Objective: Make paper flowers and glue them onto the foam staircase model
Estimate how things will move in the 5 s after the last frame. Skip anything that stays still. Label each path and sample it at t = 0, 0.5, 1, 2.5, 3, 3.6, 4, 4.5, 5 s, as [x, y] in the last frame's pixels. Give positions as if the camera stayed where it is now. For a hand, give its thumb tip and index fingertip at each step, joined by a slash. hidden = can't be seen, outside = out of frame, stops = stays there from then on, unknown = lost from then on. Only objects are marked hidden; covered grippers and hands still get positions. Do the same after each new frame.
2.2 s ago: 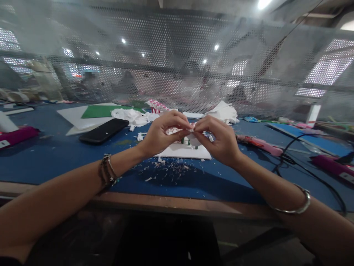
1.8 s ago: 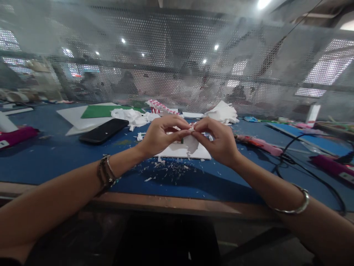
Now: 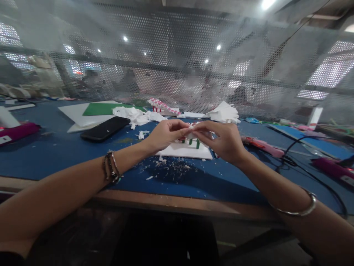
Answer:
left hand: [193, 131]/[192, 132] [192, 132]/[192, 133] [194, 134]/[193, 134] [196, 132]/[195, 129] [194, 133]/[191, 132] [198, 132]/[196, 132] [196, 133]/[192, 134] [196, 134]/[194, 137] [197, 133]/[201, 134]
right hand: [194, 132]/[191, 132] [194, 134]/[191, 134] [194, 133]/[193, 133] [195, 131]/[201, 132] [192, 135]/[198, 134] [195, 132]/[199, 132] [194, 138]/[191, 133] [196, 136]/[194, 137] [196, 134]/[201, 136]

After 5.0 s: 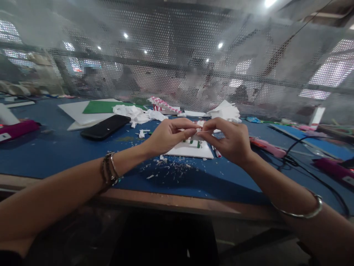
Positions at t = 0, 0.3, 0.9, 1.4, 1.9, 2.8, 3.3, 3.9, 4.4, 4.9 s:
left hand: [199, 132]/[203, 133] [203, 135]/[206, 131] [201, 129]/[204, 124] [200, 129]/[197, 129] [201, 132]/[204, 131] [198, 130]/[199, 130] [198, 129]/[198, 132] [196, 129]/[193, 133] [198, 130]/[197, 132] [196, 131]/[199, 130]
right hand: [198, 133]/[203, 135] [198, 133]/[205, 134] [201, 130]/[206, 133] [199, 130]/[204, 133] [198, 131]/[205, 134] [199, 129]/[202, 130] [198, 132]/[201, 130] [198, 133]/[194, 131] [198, 131]/[199, 133] [199, 130]/[200, 131]

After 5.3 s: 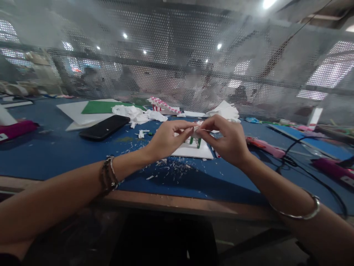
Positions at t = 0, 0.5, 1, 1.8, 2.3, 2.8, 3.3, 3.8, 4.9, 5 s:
left hand: [195, 130]/[203, 129] [198, 131]/[205, 128] [197, 130]/[206, 131] [197, 128]/[197, 135] [195, 127]/[195, 133] [197, 129]/[195, 137] [197, 133]/[195, 143] [198, 133]/[199, 139] [194, 132]/[194, 143] [196, 134]/[196, 143]
right hand: [197, 131]/[201, 133] [201, 130]/[203, 131] [201, 129]/[205, 132] [200, 128]/[202, 127] [197, 133]/[193, 130] [200, 130]/[195, 133] [198, 132]/[201, 135] [198, 130]/[201, 133] [197, 130]/[197, 134] [198, 130]/[197, 135]

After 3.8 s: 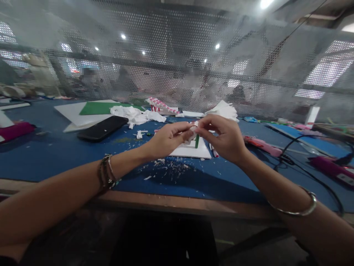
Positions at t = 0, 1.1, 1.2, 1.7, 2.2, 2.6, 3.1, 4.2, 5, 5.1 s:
small white paper flower: [193, 132] [192, 133] [191, 133] [191, 133] [191, 133] [195, 138] [198, 139] [194, 142] [186, 128] [186, 127]
pink hot glue gun: [258, 144] [258, 144] [258, 144] [258, 144] [258, 144] [258, 144] [258, 144] [254, 140] [227, 108] [227, 108]
left hand: [195, 133]/[196, 138] [191, 132]/[191, 142] [193, 134]/[193, 143] [194, 131]/[192, 145] [191, 132]/[189, 145] [195, 140]/[196, 152] [199, 141]/[199, 153] [193, 142]/[192, 141] [183, 125]/[180, 124] [183, 125]/[180, 123]
right hand: [195, 129]/[198, 132] [194, 130]/[194, 134] [194, 130]/[194, 135] [195, 131]/[196, 133] [194, 133]/[196, 134] [197, 141]/[195, 131] [204, 146]/[192, 135] [256, 135]/[258, 139] [227, 129]/[232, 112] [224, 129]/[233, 111]

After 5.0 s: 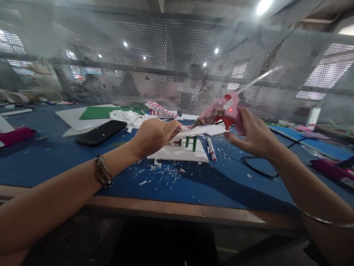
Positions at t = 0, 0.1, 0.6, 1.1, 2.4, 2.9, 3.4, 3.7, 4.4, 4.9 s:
small white paper flower: [182, 132] [182, 131] [182, 131] [182, 131] [182, 130] [179, 130] [183, 132] [187, 137] [191, 146] [193, 147]
pink hot glue gun: [222, 112] [222, 111] [220, 111] [220, 111] [219, 111] [237, 113] [245, 142] [255, 145] stops
left hand: [178, 129]/[176, 127] [178, 128]/[176, 127] [178, 130]/[177, 128] [179, 129]/[177, 127] [178, 129]/[176, 127] [177, 128]/[176, 126] [181, 134]/[181, 132] [185, 140]/[182, 138] [192, 149]/[187, 146] [192, 149]/[188, 147]
right hand: [223, 132]/[227, 115] [220, 132]/[228, 114] [222, 127]/[225, 114] [222, 127]/[226, 113] [222, 126]/[225, 113] [236, 127]/[243, 125] [246, 142]/[253, 142] [227, 131]/[244, 135] [194, 150]/[213, 153] [198, 148]/[214, 152]

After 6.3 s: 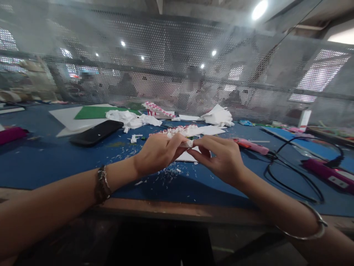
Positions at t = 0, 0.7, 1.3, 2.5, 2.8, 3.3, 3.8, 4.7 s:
right hand: [188, 151]/[189, 149] [190, 150]/[191, 147] [190, 148]/[191, 144] [190, 148]/[191, 142] [189, 147]/[191, 145] [192, 147]/[193, 141] [190, 148]/[187, 145] [190, 150]/[187, 149]

